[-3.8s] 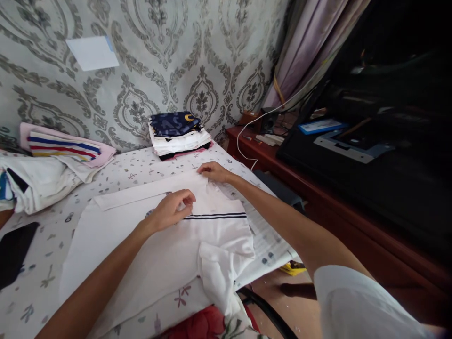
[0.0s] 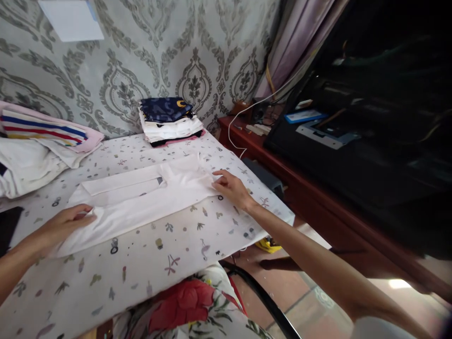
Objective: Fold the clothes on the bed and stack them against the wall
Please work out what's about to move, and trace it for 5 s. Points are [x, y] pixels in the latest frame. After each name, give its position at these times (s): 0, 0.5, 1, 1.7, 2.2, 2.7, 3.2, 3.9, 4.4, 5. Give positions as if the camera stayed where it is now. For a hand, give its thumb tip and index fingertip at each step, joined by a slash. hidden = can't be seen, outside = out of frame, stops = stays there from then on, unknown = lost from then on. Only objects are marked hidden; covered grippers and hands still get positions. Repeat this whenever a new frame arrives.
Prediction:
white T-shirt with dark stripes: [145, 196] [148, 203] [150, 201] [153, 202] stops
left hand: [101, 206]/[98, 216] [96, 226]/[92, 226] [97, 217]/[95, 212] [199, 183]/[198, 181] [179, 166]/[174, 163] [185, 170]/[173, 171] [180, 161]/[174, 166] [176, 176]/[176, 174] [176, 177]/[177, 167] [170, 187]/[175, 167]
right hand: [214, 184]/[212, 177] [224, 191]/[220, 183] [223, 194]/[220, 185] [225, 194]/[220, 186] [225, 193]/[221, 186] [241, 180]/[232, 180] [225, 193]/[231, 198] [209, 185]/[206, 187] [183, 176]/[176, 174] [176, 180]/[176, 175]

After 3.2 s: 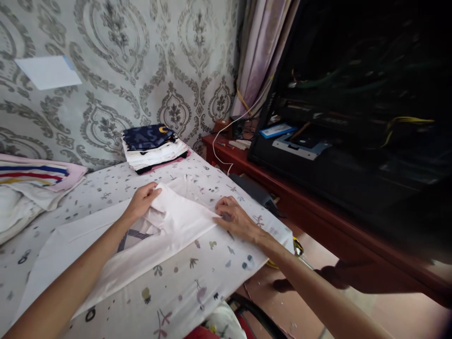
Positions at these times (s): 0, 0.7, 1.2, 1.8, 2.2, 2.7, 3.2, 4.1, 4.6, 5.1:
white T-shirt with dark stripes: [136, 240] [138, 240] [138, 240] [138, 240] [143, 240] [141, 233] [136, 238] [137, 235] [136, 236] [151, 228]
left hand: [163, 190]/[158, 195] [160, 206]/[161, 203] [161, 207]/[162, 195] [154, 220]/[159, 195] [135, 235]/[142, 208] [86, 245]/[88, 227] [93, 268]/[103, 241] [57, 224]/[49, 232] [63, 220]/[55, 222] unknown
right hand: [214, 218]/[221, 222] [195, 212]/[193, 214] [169, 204]/[162, 202] [162, 209]/[163, 202] [161, 208]/[158, 199] [147, 237]/[143, 218] [147, 236]/[141, 220] outside [43, 323]/[31, 327] [133, 274]/[134, 266]

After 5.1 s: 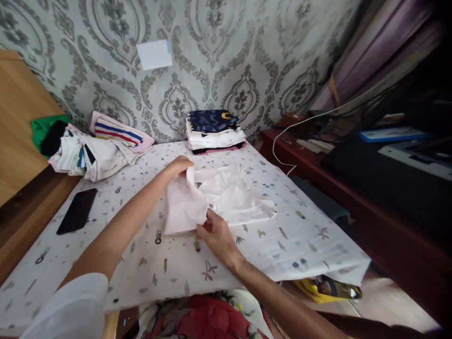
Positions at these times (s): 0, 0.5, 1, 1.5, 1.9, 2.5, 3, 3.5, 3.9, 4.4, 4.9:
white T-shirt with dark stripes: [213, 198] [216, 199] [212, 197] [214, 197] [214, 197] [238, 190] [253, 198] [247, 194] [242, 195] [245, 196] [222, 187]
right hand: [195, 227]/[196, 222] [202, 216]/[203, 214] [209, 220]/[205, 212] [167, 246]/[165, 226] [179, 231]/[175, 231] [214, 214]/[209, 212] [287, 209]/[282, 208] [253, 182]/[241, 181] [212, 170]/[207, 168] [228, 175]/[226, 168] [237, 174]/[238, 171]

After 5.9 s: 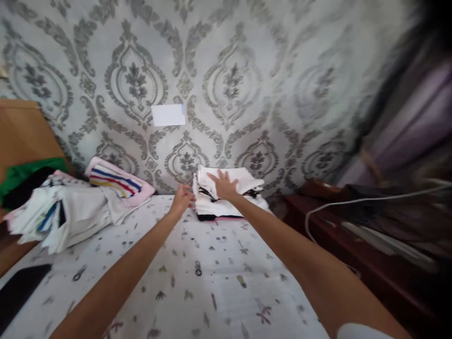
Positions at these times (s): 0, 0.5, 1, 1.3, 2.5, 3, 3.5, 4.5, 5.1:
multicolour striped T-shirt: [115, 181] [115, 181] [113, 178] [122, 192] outside outside [159, 334] [164, 309] [156, 329]
left hand: [194, 195]/[190, 187] [135, 203]/[140, 200] [124, 187]/[127, 187] [122, 188]/[126, 190] unknown
right hand: [210, 182]/[209, 172] [214, 182]/[207, 172] [215, 181]/[208, 172] [206, 177]/[205, 171] [207, 294]/[211, 285] [227, 314]/[233, 292] [222, 262]/[226, 262] [217, 266]/[215, 250] outside

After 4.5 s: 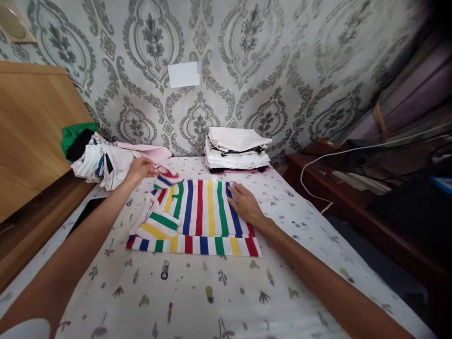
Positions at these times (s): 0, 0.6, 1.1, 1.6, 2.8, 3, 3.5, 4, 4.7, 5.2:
multicolour striped T-shirt: [196, 213] [194, 216] [189, 233] [193, 230] [193, 229] [193, 229] [193, 229] [195, 227] [192, 236] [193, 238]
left hand: [158, 170]/[155, 168] [161, 237]/[163, 232] [126, 324]/[135, 322] [178, 192]/[179, 187] [172, 194]/[171, 185] [186, 212]/[185, 200] [164, 251]/[171, 230] [171, 174]/[171, 170] [156, 198]/[159, 193] [157, 219]/[158, 221]
right hand: [228, 198]/[226, 190] [220, 237]/[220, 233] [245, 293]/[251, 310] [206, 197]/[202, 193] [219, 200]/[222, 190] [209, 222]/[210, 206] [244, 257]/[238, 231] [231, 187]/[228, 180] [240, 204]/[235, 205] [243, 213]/[237, 214]

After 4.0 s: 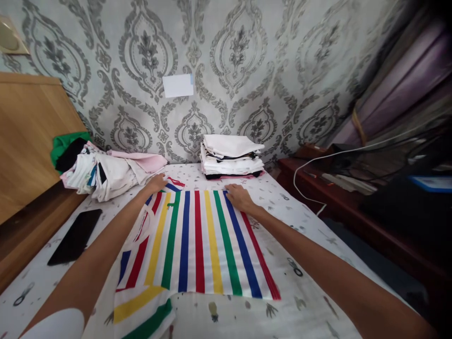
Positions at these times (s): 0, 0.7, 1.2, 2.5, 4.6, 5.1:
multicolour striped T-shirt: [194, 237] [191, 247] [193, 250] [193, 247] [192, 235] [194, 235]
left hand: [167, 182]/[167, 178] [153, 208]/[156, 202] [154, 231]/[155, 233] [177, 211]/[182, 202] [158, 221]/[158, 215] [157, 220]/[157, 212]
right hand: [228, 193]/[224, 187] [238, 210]/[233, 211] [242, 219]/[236, 221] [248, 208]/[238, 206] [243, 245]/[241, 234] [248, 244]/[243, 232]

